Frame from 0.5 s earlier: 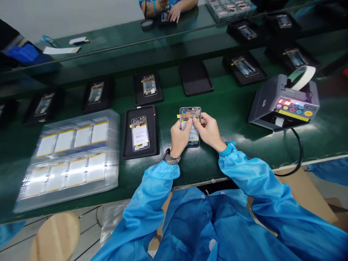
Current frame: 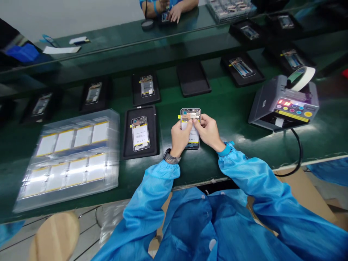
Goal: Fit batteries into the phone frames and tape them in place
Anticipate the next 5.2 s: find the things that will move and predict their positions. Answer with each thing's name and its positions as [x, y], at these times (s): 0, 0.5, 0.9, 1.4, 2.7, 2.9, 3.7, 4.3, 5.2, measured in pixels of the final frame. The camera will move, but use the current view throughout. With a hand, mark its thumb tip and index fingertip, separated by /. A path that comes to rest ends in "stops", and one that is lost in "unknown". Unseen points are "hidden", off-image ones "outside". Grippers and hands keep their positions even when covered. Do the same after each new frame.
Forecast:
left hand: [193, 119]/[192, 125] [192, 118]/[191, 124] [193, 120]/[191, 120] [193, 119]/[193, 120] [193, 121]/[191, 123] [195, 121]/[192, 123] [196, 122]/[192, 121] [196, 123]/[192, 122] [198, 126]/[192, 125]
right hand: [191, 120]/[193, 122] [194, 118]/[190, 117] [194, 120]/[192, 120] [193, 123]/[189, 116] [198, 125]/[194, 118] [197, 124]/[194, 117] [197, 123]/[195, 120] [198, 125]/[195, 121] [199, 128]/[197, 124]

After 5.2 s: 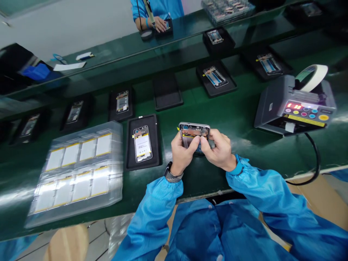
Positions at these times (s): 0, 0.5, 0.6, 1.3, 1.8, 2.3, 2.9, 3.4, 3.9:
small piece of white tape: [290, 127] [290, 127] [290, 127] [290, 127] [290, 127] [290, 127] [290, 127] [288, 129] [235, 140]
left hand: [200, 136]/[194, 135] [198, 133]/[195, 130] [198, 133]/[195, 131] [198, 132]/[195, 131] [198, 131]/[196, 131] [197, 129]/[197, 130] [197, 131]/[197, 128] [201, 136]/[199, 129] [200, 134]/[198, 128]
right hand: [201, 139]/[198, 135] [200, 136]/[198, 131] [200, 136]/[199, 132] [200, 134]/[197, 133] [201, 133]/[199, 133] [199, 131]/[200, 130] [286, 132]/[283, 137] [286, 125]/[291, 132] [240, 141]/[241, 142]

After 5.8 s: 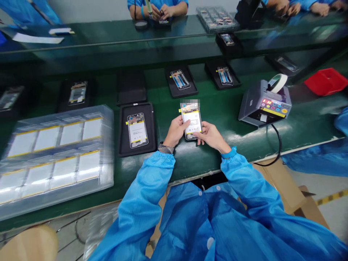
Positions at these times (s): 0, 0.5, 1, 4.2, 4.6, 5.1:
phone frame with battery: [191, 121] [185, 121] [182, 121] [111, 71] stops
open phone frame: [180, 80] [180, 80] [180, 80] [202, 98] [189, 107] [188, 109]
white battery with yellow edges: hidden hidden hidden [73, 105] [180, 116] [180, 115]
left hand: [194, 120]/[192, 116] [187, 112]/[188, 118] [185, 111]/[186, 120] [85, 91]/[82, 94] [181, 114]/[174, 112] [176, 113]/[174, 110]
right hand: [190, 133]/[195, 129] [186, 136]/[192, 134] [184, 135]/[189, 134] [192, 111]/[191, 106] [186, 116]/[186, 112] [184, 117]/[184, 114]

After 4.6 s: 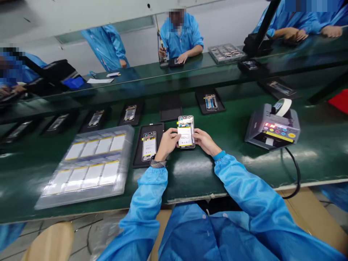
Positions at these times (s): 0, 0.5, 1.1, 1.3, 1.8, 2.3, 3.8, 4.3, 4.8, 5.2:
open phone frame: [186, 132] [185, 134] [186, 135] [186, 135] [185, 139] [185, 139] [184, 141] [185, 145] [191, 146] [191, 143]
white battery with yellow edges: [185, 136] [185, 135] [186, 137] [186, 138] [186, 143] [186, 144] [185, 147] [186, 148] [191, 146] [192, 144]
left hand: [185, 135]/[180, 132] [182, 134]/[180, 131] [185, 135]/[181, 135] [186, 135]/[181, 136] [186, 133]/[186, 136] [187, 134]/[186, 135] [186, 133]/[186, 138] [189, 134]/[188, 141] [194, 143]/[194, 142] [195, 145]/[192, 136]
right hand: [190, 136]/[191, 133] [187, 137]/[189, 134] [188, 136]/[190, 135] [188, 135]/[191, 135] [188, 134]/[189, 137] [188, 135]/[190, 140] [188, 137]/[193, 144] [188, 139]/[193, 145] [232, 141]/[234, 146] [270, 140]/[273, 147]

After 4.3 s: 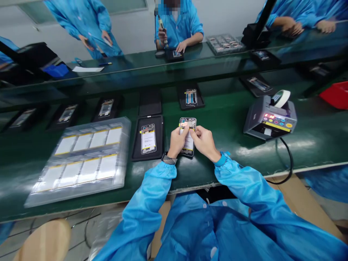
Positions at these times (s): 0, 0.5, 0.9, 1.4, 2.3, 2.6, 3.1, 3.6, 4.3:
open phone frame: [188, 136] [193, 137] [193, 135] [191, 133] [191, 132] [191, 133] [190, 133] [190, 133] [181, 130]
white battery with yellow edges: [188, 140] [193, 138] [193, 136] [191, 135] [191, 134] [191, 135] [191, 134] [191, 135] [182, 132]
small piece of white tape: [268, 132] [268, 132] [268, 132] [267, 132] [198, 143] [198, 143] [198, 143] [198, 143] hidden
left hand: [191, 125]/[189, 133] [196, 135]/[195, 133] [197, 136]/[192, 128] [196, 135]/[192, 127] [196, 134]/[191, 127] [196, 134]/[191, 127] [195, 134]/[191, 126] [196, 134]/[192, 127] [187, 131]/[184, 123]
right hand: [190, 130]/[194, 137] [234, 131]/[235, 137] [269, 130]/[272, 137] [269, 134]/[272, 135] [197, 143]/[201, 146] [197, 143]/[201, 146] [197, 143]/[201, 146] [195, 145]/[202, 138] [183, 141]/[189, 136]

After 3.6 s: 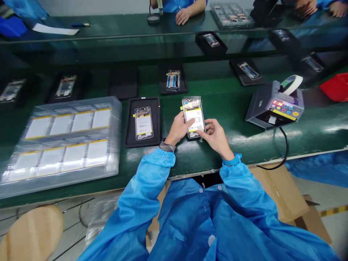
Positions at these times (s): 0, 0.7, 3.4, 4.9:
open phone frame: [194, 118] [186, 113] [101, 75] [101, 75]
open phone frame: [173, 80] [173, 80] [203, 100] [199, 111]
white battery with yellow edges: [194, 120] [186, 116] [100, 77] [100, 77]
white battery with yellow edges: hidden hidden [45, 88] [194, 119]
left hand: [198, 119]/[193, 112] [190, 115]/[186, 107] [48, 85]/[30, 85] [194, 113]/[187, 115]
right hand: [196, 131]/[204, 125] [186, 126]/[191, 121] [203, 104]/[202, 107] [197, 108]/[197, 111]

